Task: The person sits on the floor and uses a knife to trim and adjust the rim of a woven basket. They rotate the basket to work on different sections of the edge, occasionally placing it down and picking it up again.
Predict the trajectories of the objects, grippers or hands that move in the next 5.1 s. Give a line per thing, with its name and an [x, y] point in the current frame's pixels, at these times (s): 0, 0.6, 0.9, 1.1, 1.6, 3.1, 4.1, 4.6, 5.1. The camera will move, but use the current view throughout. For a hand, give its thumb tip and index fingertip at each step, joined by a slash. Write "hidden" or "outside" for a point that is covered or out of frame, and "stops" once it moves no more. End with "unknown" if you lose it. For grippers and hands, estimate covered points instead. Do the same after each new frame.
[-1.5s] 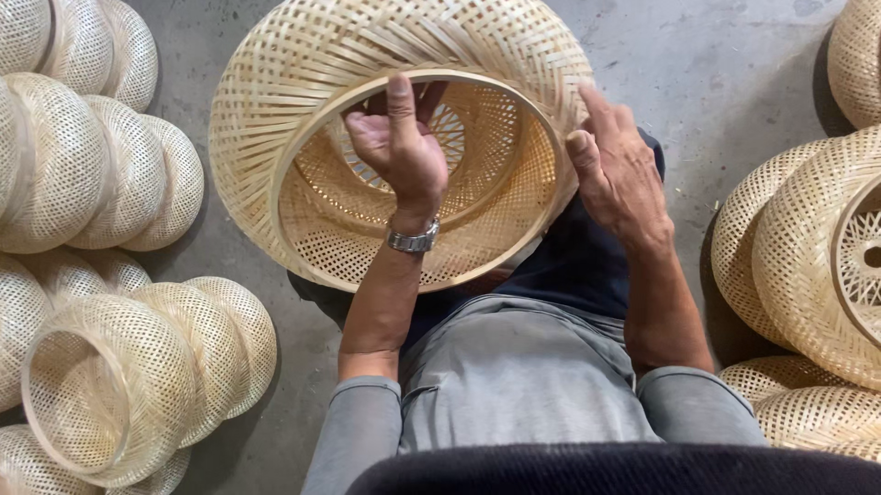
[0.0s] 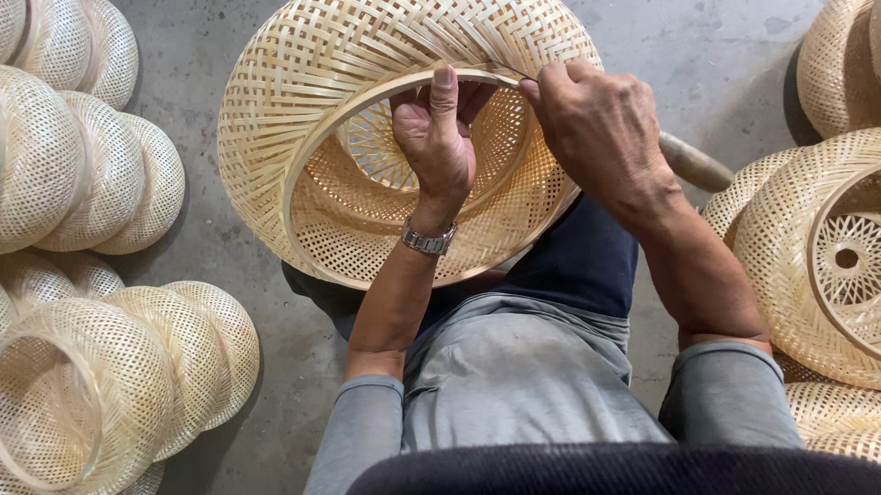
knife with wooden handle: [647, 138] [615, 138] [593, 119] [598, 110] [611, 101] [575, 102] [627, 74] [576, 97] [564, 107]
left hand: [441, 76]/[446, 69] [444, 77]/[449, 72] [443, 76]/[445, 68] [440, 76]/[440, 60] [438, 85]/[451, 85] [410, 86]/[454, 64] [394, 84]/[408, 62] [397, 81]/[425, 81] [397, 83]/[421, 71]
right hand: [524, 88]/[558, 103] [524, 79]/[556, 99] [520, 75]/[552, 100] [521, 75]/[556, 97] [520, 82]/[556, 89] [510, 100]/[497, 49] [464, 76]/[515, 69] [465, 66]/[511, 84] [465, 66]/[505, 82]

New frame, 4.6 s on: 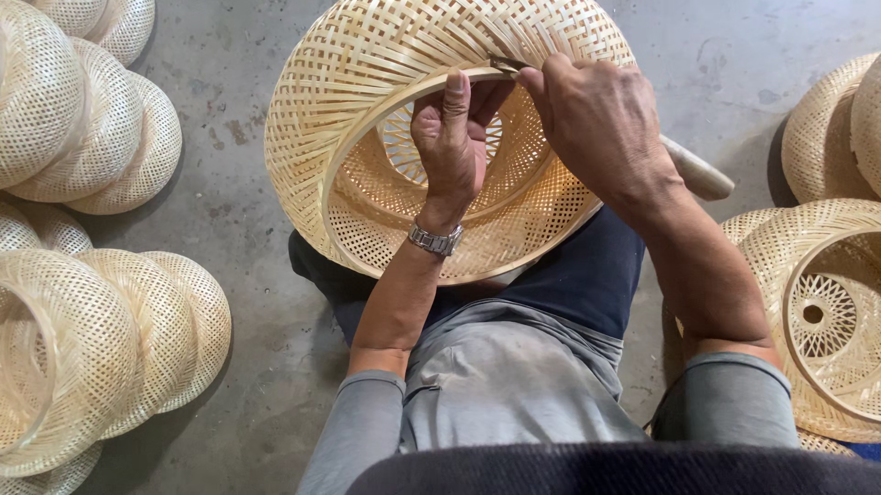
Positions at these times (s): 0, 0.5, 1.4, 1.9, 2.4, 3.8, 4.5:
knife with wooden handle: [622, 127] [608, 133] [565, 93] [559, 108] [580, 102] [598, 111] [595, 126]
left hand: [453, 80]/[479, 86] [455, 82]/[480, 75] [456, 83]/[477, 71] [484, 57]/[488, 55] [482, 55]/[465, 37] [488, 51]/[455, 30] [485, 46]/[450, 22]
right hand: [524, 78]/[561, 104] [523, 79]/[555, 101] [508, 92]/[499, 50] [510, 105]/[498, 55] [523, 95]/[518, 57] [538, 107]/[528, 72] [525, 120]/[532, 65]

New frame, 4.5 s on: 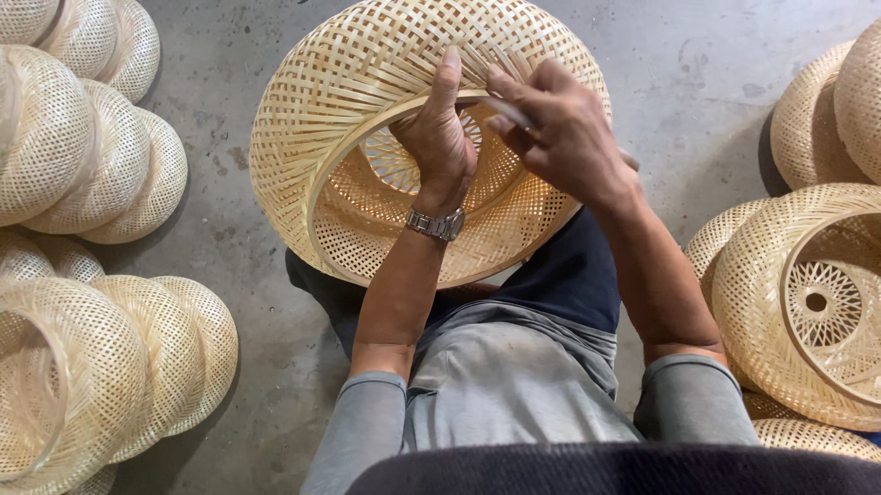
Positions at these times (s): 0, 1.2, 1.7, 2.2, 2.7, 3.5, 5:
woven bamboo basket: [429, 140] [412, 140] [412, 127] [420, 140] [418, 143] [407, 141] [448, 143]
knife with wooden handle: [557, 131] [580, 123] [589, 149] [579, 173] [590, 158] [594, 159] [631, 220]
left hand: [448, 64]/[414, 45] [324, 143]/[325, 109] [336, 99]/[359, 78] [372, 105]/[398, 95] [461, 132]/[481, 130] [414, 81]/[431, 91] [450, 98]/[462, 92]
right hand: [491, 130]/[493, 78] [518, 93]/[524, 54] [513, 127]/[529, 73] [527, 145]/[545, 104] [512, 185]/[577, 61] [542, 173]/[610, 88] [596, 196]/[597, 165]

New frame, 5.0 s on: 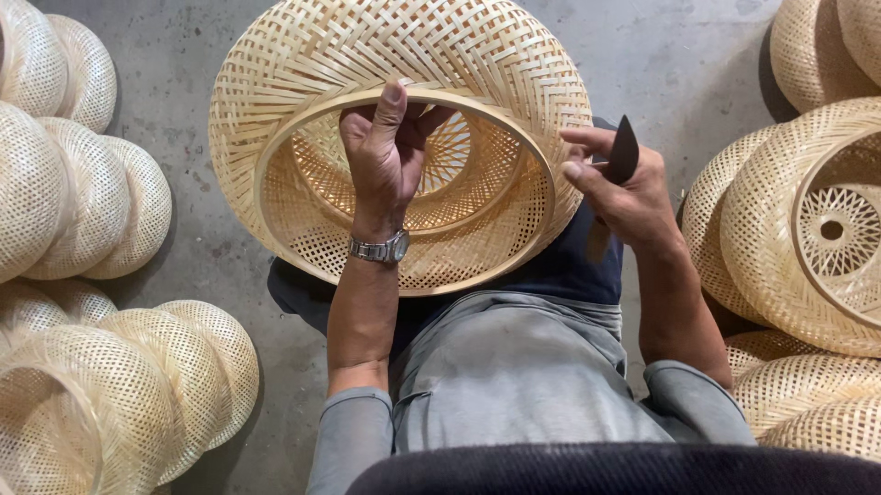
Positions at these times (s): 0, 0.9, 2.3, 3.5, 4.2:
knife with wooden handle: [613, 186] [585, 183] [628, 146] [640, 138] [544, 95]
left hand: [390, 91]/[402, 82] [388, 98]/[403, 87] [407, 103]/[422, 96] [461, 85]/[452, 78] [456, 83]/[427, 65]
right hand: [571, 166]/[569, 130] [545, 177]/[538, 115] [504, 121]/[553, 135] [506, 96]/[552, 124] [495, 109]/[495, 82]

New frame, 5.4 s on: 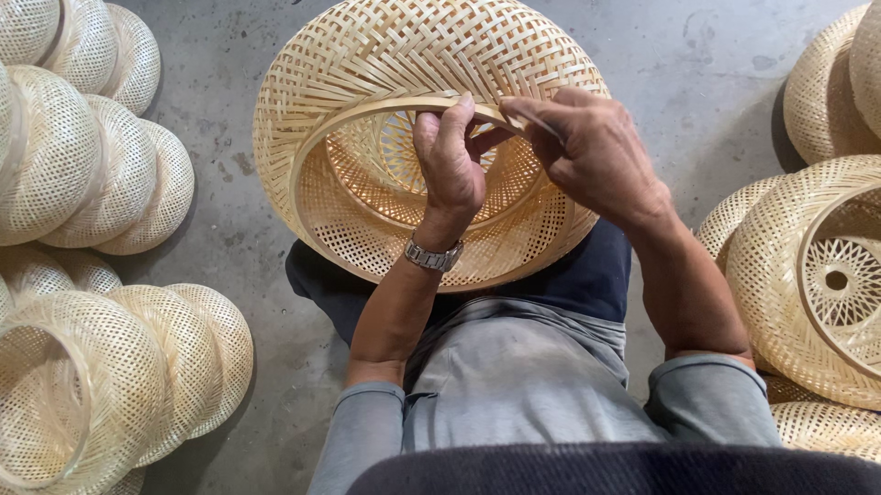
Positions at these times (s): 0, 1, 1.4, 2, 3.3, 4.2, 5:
knife with wooden handle: [553, 135] [590, 140] [583, 146] [549, 114] [562, 127] hidden [664, 163]
left hand: [461, 99]/[472, 88] [487, 101]/[475, 86] [483, 102]/[472, 89] [449, 94]/[483, 84] [452, 94]/[481, 86] [369, 82]/[385, 73] [457, 100]/[473, 96]
right hand: [526, 130]/[508, 104] [537, 131]/[521, 99] [534, 138]/[513, 98] [511, 106]/[523, 107] [517, 121]/[509, 96] [547, 114]/[583, 11] [558, 172]/[552, 115]

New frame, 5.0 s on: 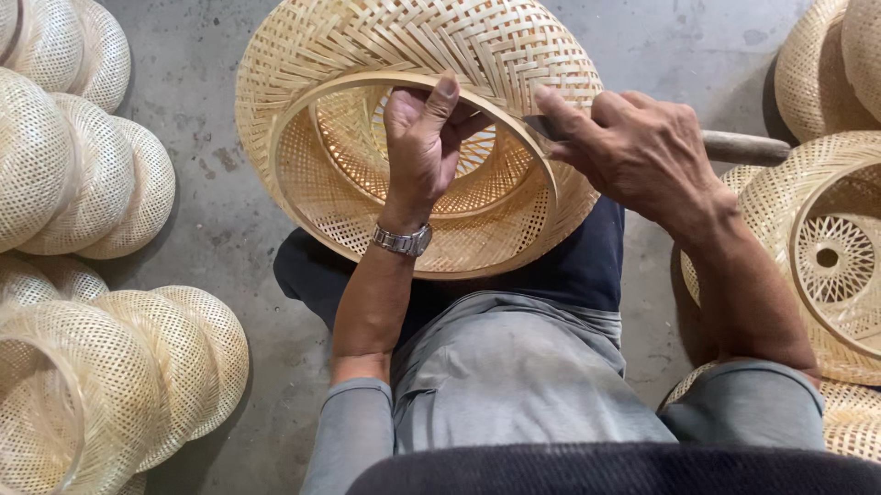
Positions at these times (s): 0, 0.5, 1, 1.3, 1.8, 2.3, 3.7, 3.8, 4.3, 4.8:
woven bamboo basket: [418, 129] [414, 131] [417, 133] [413, 132] [416, 129] [419, 124] [362, 127] [365, 128] [380, 132] [381, 134]
knife with wooden handle: [661, 140] [661, 134] [643, 142] [633, 146] [657, 145] [643, 110] [553, 190] [558, 194] [603, 209] [592, 209]
left hand: [443, 81]/[460, 76] [447, 86]/[465, 80] [445, 92]/[467, 91] [448, 92]/[468, 88] [458, 95]/[479, 91] [465, 94]/[483, 97] [310, 51]/[321, 32] [339, 59]/[340, 45] [396, 70]/[390, 51] [401, 77]/[397, 63]
right hand: [551, 154]/[544, 93] [543, 146]/[508, 105] [630, 42]/outside [568, 140]/[565, 65] [551, 131]/[522, 95] [567, 134]/[632, 38] [505, 203]/[585, 119] [510, 207]/[586, 126] [565, 189]/[566, 135] [565, 185]/[549, 130]

